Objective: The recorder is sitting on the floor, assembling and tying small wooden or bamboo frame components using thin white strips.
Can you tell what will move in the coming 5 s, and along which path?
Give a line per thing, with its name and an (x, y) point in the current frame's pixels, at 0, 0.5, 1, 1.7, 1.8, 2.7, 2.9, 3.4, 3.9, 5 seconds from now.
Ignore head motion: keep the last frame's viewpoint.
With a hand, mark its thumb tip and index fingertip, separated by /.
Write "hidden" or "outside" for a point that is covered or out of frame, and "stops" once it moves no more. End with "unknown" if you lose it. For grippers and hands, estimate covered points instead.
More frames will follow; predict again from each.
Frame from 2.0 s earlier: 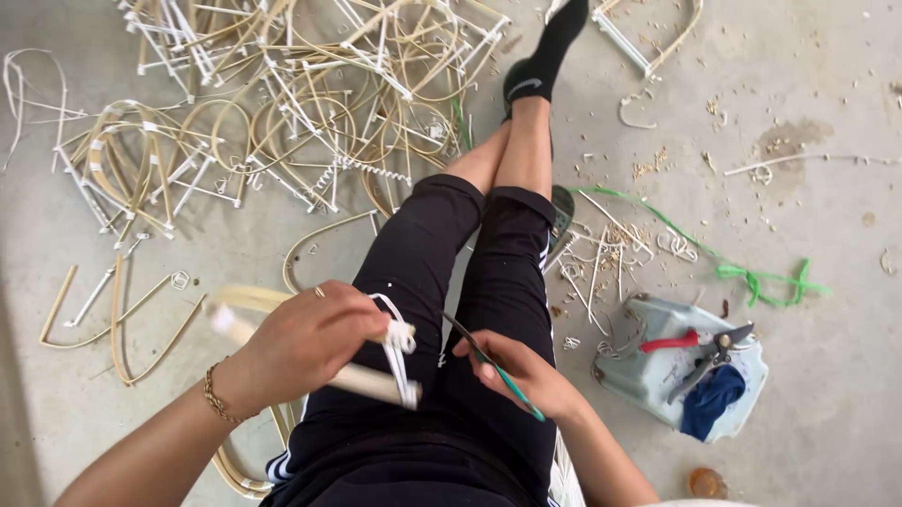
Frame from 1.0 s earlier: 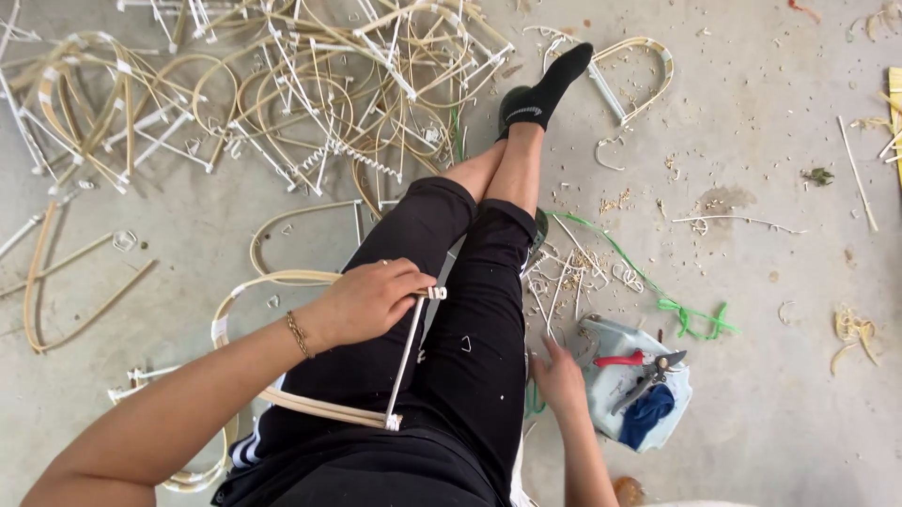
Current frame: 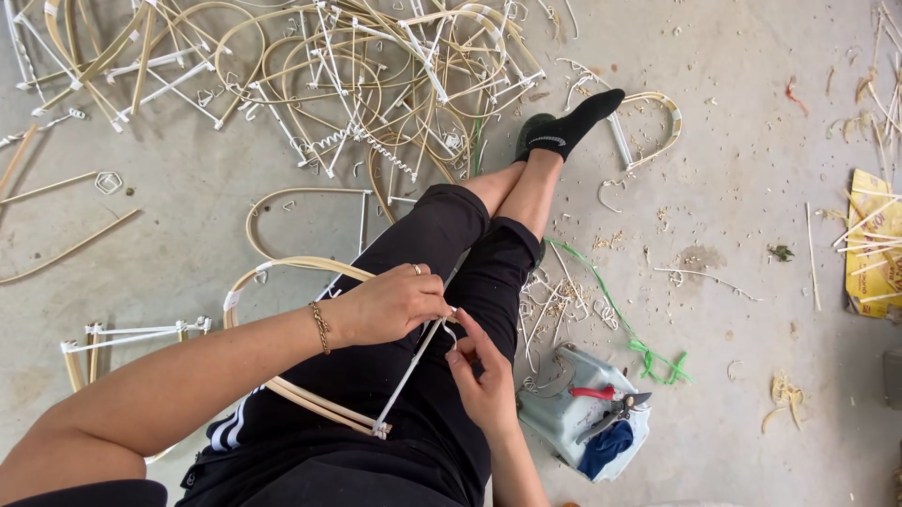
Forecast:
multi-strip U-shaped bamboo frame with white bindings: (333, 342) (339, 340) (345, 336) (341, 338) (342, 336) (337, 341) (338, 348) (339, 344) (340, 339) (355, 340)
left hand: (436, 324)/(446, 320) (445, 328)/(452, 324) (456, 336)/(458, 334) (456, 323)/(465, 326) (455, 325)/(463, 327) (451, 369)/(455, 360) (451, 377)/(456, 369) (456, 367)/(459, 360) (464, 360)/(468, 354) (473, 350)/(469, 344)
right hand: (453, 356)/(462, 314) (469, 353)/(474, 320) (487, 320)/(482, 326) (456, 351)/(458, 365) (453, 353)/(445, 366) (468, 349)/(451, 359) (463, 346)/(453, 360) (464, 347)/(455, 344) (498, 338)/(495, 326) (492, 352)/(496, 345)

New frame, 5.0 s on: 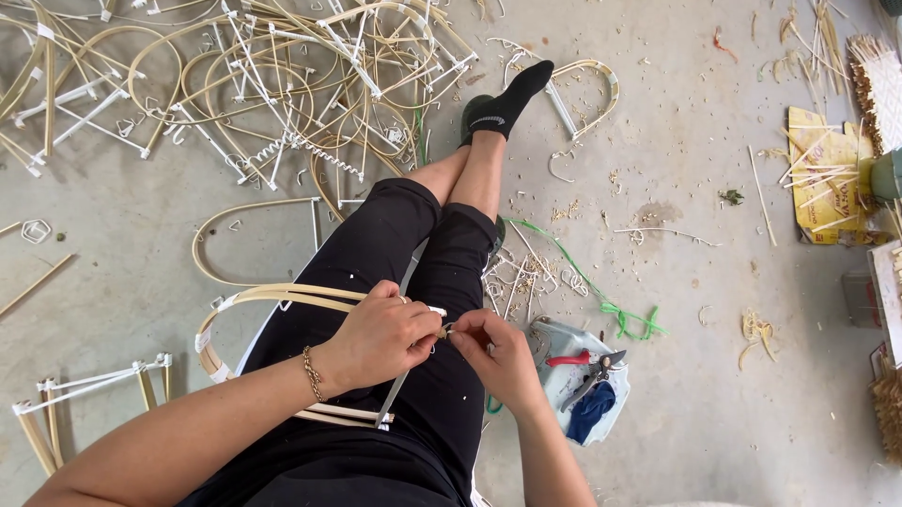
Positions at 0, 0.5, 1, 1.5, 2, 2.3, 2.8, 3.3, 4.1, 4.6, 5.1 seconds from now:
multi-strip U-shaped bamboo frame with white bindings: (313, 352) (315, 352) (322, 352) (322, 352) (322, 353) (319, 351) (321, 348) (321, 349) (320, 348) (320, 351) (331, 378)
green-handled scissors: (493, 401) (493, 401) (493, 401) (493, 401) (493, 401) (493, 401) (493, 401) (493, 401) (493, 401) (493, 401) (484, 380)
left hand: (434, 340)/(429, 335) (434, 341)/(435, 331) (439, 339)/(435, 337) (435, 342)/(436, 333) (445, 348)/(437, 334) (437, 338)/(434, 329) (439, 343)/(432, 336) (433, 330)/(444, 327) (421, 336)/(441, 332) (389, 313)/(428, 309) (412, 272)/(414, 269)
right hand: (454, 338)/(457, 331) (449, 329)/(448, 326) (453, 350)/(451, 341) (463, 346)/(463, 337) (454, 342)/(460, 331) (460, 335)/(448, 309) (447, 330)/(447, 323) (451, 348)/(447, 338) (433, 338)/(427, 344) (500, 368)/(503, 359) (468, 393)/(483, 379)

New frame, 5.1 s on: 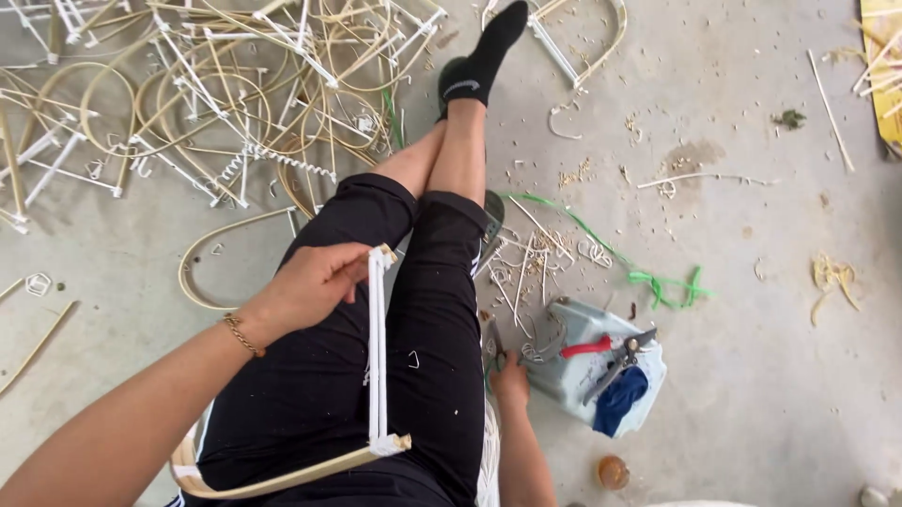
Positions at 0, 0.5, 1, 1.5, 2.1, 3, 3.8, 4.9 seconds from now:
multi-strip U-shaped bamboo frame with white bindings: (293, 387) (290, 370) (287, 370) (299, 279) (325, 391) (383, 305) (379, 419) (304, 438)
green-handled scissors: (498, 358) (414, 373) (373, 374) (511, 347) hidden hidden hidden hidden
red-handled pruning shears: (615, 355) (615, 355) (615, 355) (615, 355) (615, 355) (615, 355) (615, 355) (463, 363)
left hand: (370, 264)/(378, 259) (372, 270)/(367, 261) (382, 272)/(372, 262) (311, 153)/(325, 161) (420, 278)/(424, 296) (357, 278)/(362, 204) (428, 326)/(457, 292) (379, 327)/(398, 325)
right hand: (495, 367)/(509, 352) (471, 331)/(424, 358) (442, 316)/(413, 350) (525, 325)/(540, 307) (424, 269)/(433, 228) (500, 280)/(492, 252) (463, 326)/(463, 303) (453, 421)/(452, 398)

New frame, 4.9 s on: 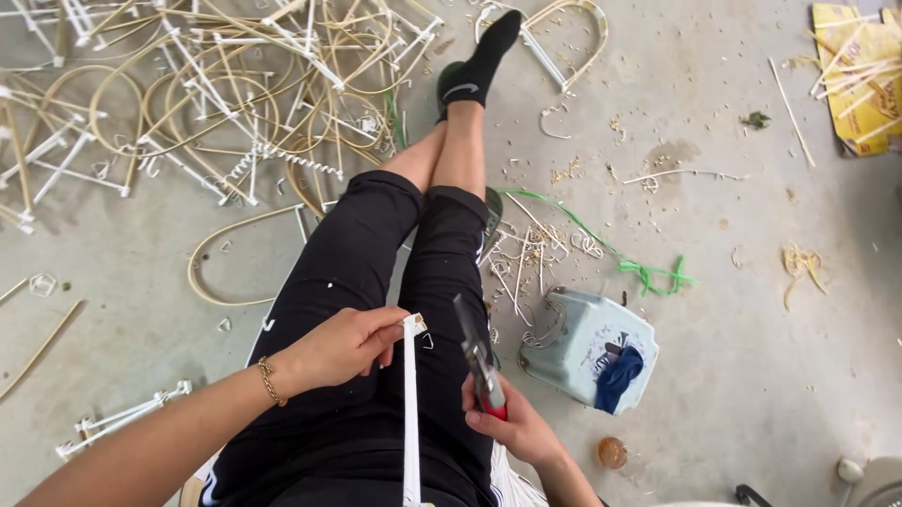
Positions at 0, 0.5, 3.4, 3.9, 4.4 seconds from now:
multi-strip U-shaped bamboo frame with white bindings: (338, 437) (341, 434) (106, 482) stops
single U-shaped bamboo frame with white crossbar: (248, 255) (248, 255) (284, 293) (257, 232) (376, 356)
left hand: (402, 329)/(417, 328) (403, 325)/(414, 325) (273, 331)/(273, 322) (255, 287)/(257, 277) (338, 358)/(347, 351)

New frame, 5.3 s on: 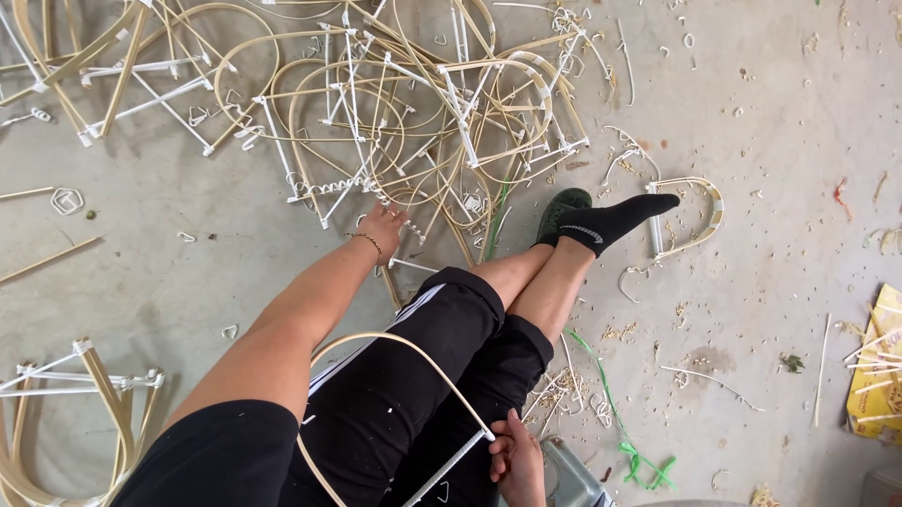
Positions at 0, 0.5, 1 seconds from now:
single U-shaped bamboo frame with white crossbar: (397, 420) (397, 407) (403, 354)
curved bamboo frame with coiled white strip: (423, 162) (406, 149) (439, 14)
left hand: (383, 252)/(391, 237) (391, 242)/(399, 236) (397, 110)/(402, 54)
right hand: (516, 413)/(496, 427) (519, 408)/(500, 420) (534, 388)/(515, 376)

